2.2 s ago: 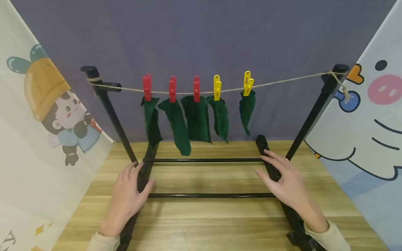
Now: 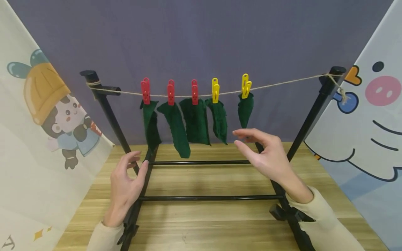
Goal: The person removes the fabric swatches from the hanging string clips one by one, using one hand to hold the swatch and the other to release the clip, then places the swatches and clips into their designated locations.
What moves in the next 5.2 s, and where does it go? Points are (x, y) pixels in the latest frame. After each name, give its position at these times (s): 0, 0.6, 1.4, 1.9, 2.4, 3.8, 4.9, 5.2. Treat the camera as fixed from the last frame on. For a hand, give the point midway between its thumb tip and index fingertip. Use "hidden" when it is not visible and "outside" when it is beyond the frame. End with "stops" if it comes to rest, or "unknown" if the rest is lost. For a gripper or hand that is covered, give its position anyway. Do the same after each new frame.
left hand: (143, 159) (145, 148) (146, 133) (147, 125) (145, 118) (148, 109) (145, 109) (145, 109)
right hand: (238, 140) (223, 131) (198, 110) (180, 100) (161, 89) (138, 81) (136, 88) (138, 88)

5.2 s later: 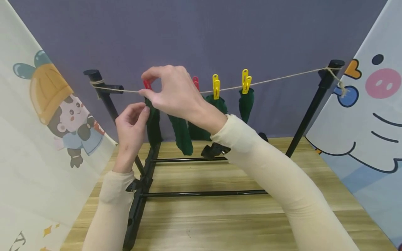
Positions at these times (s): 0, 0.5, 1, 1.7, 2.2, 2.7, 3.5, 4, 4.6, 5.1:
red clothespin: (148, 86) (151, 86) (151, 86) (151, 87) (154, 85) (156, 81) (172, 97) (182, 108) (196, 118) (207, 129)
dark green fabric swatch: (153, 123) (155, 122) (154, 122) (153, 122) (153, 121) (151, 124) (152, 130) (152, 134) (155, 137) (155, 142)
left hand: (147, 107) (148, 105) (147, 106) (146, 105) (147, 106) (145, 108) (146, 115) (147, 120) (150, 125) (151, 130)
right hand: (140, 86) (146, 84) (146, 84) (149, 81) (152, 78) (156, 75) (174, 94) (186, 108) (202, 118) (214, 129)

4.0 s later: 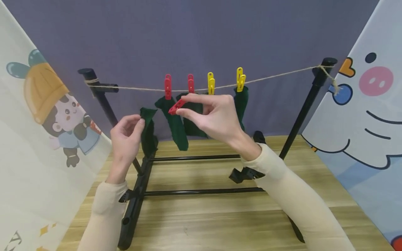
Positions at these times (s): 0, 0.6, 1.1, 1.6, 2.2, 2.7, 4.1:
red clothespin: (177, 107) (191, 117) (202, 128) (212, 136) (222, 147) (227, 156) (246, 176)
dark green fabric swatch: (148, 132) (151, 136) (152, 141) (151, 148) (152, 158) (151, 166) (153, 182)
left hand: (143, 119) (146, 124) (147, 129) (147, 135) (149, 145) (149, 153) (149, 173)
right hand: (181, 106) (198, 117) (209, 127) (220, 135) (231, 147) (236, 156) (254, 174)

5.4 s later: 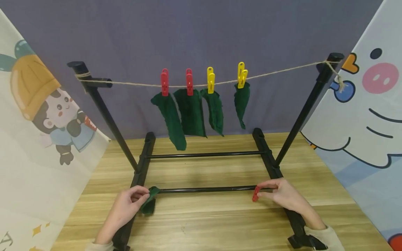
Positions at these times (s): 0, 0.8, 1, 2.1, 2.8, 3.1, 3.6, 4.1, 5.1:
left hand: (149, 196) (154, 210) (155, 210) (155, 198) (155, 183) (155, 178) (158, 168) (159, 159) (160, 141)
right hand: (260, 192) (262, 203) (261, 202) (261, 193) (258, 175) (255, 169) (250, 161) (245, 154) (234, 131)

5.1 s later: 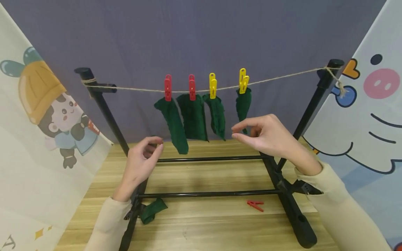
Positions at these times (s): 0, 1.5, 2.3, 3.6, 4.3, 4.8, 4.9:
left hand: (163, 144) (165, 125) (168, 108) (169, 100) stops
right hand: (236, 136) (210, 108) (187, 93) (167, 88) (168, 86) (173, 81) (174, 80)

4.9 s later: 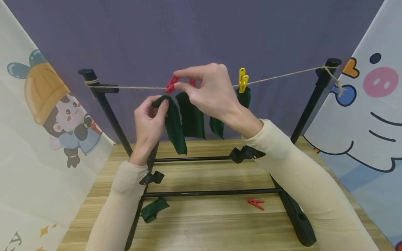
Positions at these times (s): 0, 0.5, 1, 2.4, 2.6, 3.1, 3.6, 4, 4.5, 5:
red clothespin: (172, 84) (177, 83) (186, 95) (213, 125) (215, 127) (220, 134) (224, 142) (232, 152) (237, 163) (243, 176)
long green fabric swatch: (174, 124) (172, 126) (172, 130) (173, 144) (174, 145) (175, 149) (175, 156) (172, 164) (166, 174) (164, 187)
left hand: (168, 100) (166, 103) (165, 107) (167, 125) (168, 127) (169, 131) (169, 139) (166, 148) (161, 159) (160, 172)
right hand: (174, 80) (181, 79) (191, 93) (220, 123) (222, 125) (228, 133) (232, 141) (240, 151) (245, 163) (251, 175)

